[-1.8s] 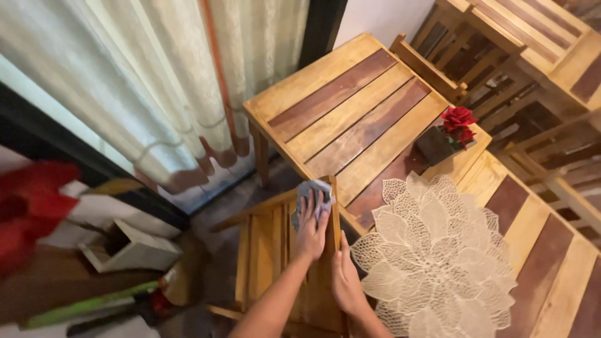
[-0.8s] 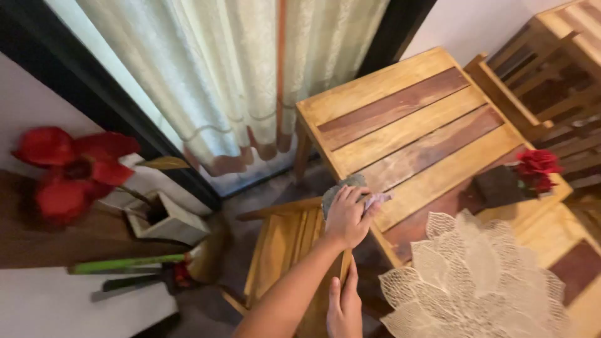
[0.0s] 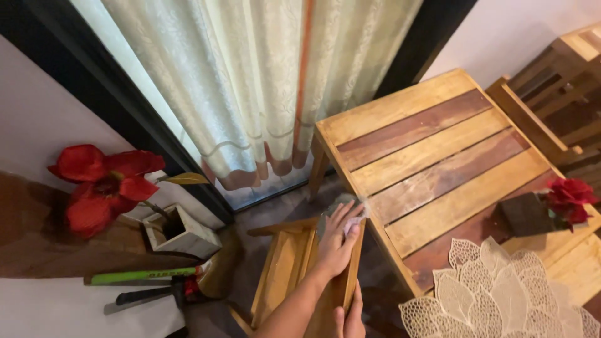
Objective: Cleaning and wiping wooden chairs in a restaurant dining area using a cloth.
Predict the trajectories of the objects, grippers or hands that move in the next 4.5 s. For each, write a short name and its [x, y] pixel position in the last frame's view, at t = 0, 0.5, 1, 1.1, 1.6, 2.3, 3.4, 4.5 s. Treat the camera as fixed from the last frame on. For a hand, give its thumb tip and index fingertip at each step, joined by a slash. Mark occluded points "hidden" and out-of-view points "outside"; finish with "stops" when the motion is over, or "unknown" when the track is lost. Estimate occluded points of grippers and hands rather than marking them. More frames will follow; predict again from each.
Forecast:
wooden slat-back chair: [302, 275] [300, 267] [298, 261] [297, 259] [290, 261] [274, 265] [261, 270] [263, 264]
gray-lilac cleaning cloth: [343, 214] [317, 207] [322, 202] [323, 222] [326, 221] [315, 307] [272, 244] [262, 288]
left hand: [356, 224]/[361, 208] [314, 205]/[312, 210] [327, 213]/[337, 200] [324, 241]/[343, 230] [333, 240]/[343, 221] outside/[328, 311] [281, 256]/[280, 237] [260, 298]/[258, 286]

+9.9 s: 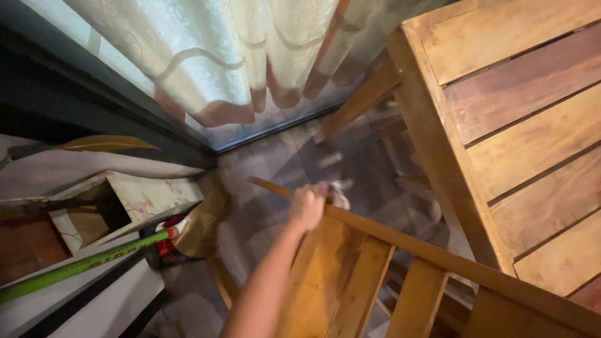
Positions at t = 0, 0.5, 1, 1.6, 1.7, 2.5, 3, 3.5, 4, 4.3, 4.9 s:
wooden slat-back chair: hidden hidden [329, 307] outside outside outside outside outside outside outside outside
gray-lilac cleaning cloth: [332, 194] [352, 195] outside outside outside outside outside outside outside outside outside
left hand: [324, 184]/[319, 198] [348, 190]/[345, 205] outside outside outside outside [197, 335]/outside [284, 308]/[306, 294] outside outside outside

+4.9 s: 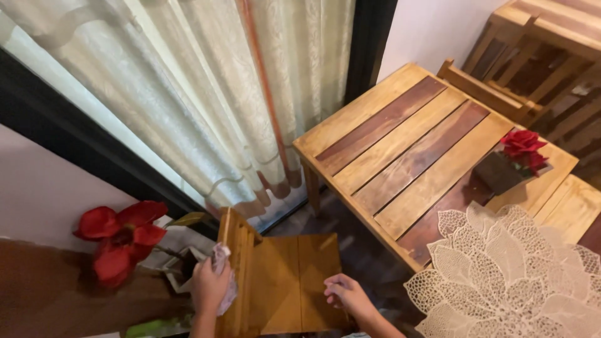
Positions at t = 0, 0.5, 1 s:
gray-lilac cleaning cloth: [223, 279] [356, 266] [409, 310]
left hand: [228, 262]/[213, 263] [349, 248]/[344, 243] [405, 286]/[406, 284]
right hand: [330, 285]/[327, 285] [351, 286]/[360, 263] [430, 322]/[433, 310]

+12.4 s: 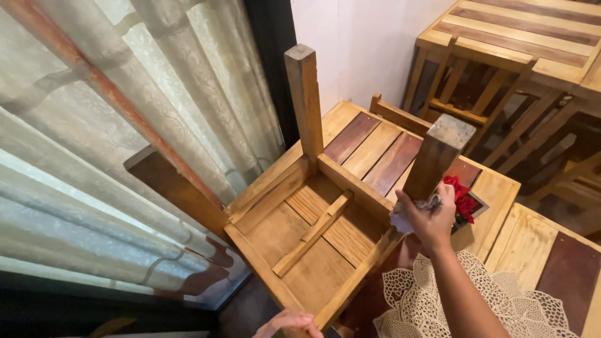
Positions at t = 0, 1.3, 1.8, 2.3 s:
gray-lilac cleaning cloth: [413, 212] hidden [358, 325] [380, 288]
left hand: outside/[293, 323] outside/[389, 312] [379, 323]/[383, 305] [358, 310]/[364, 263]

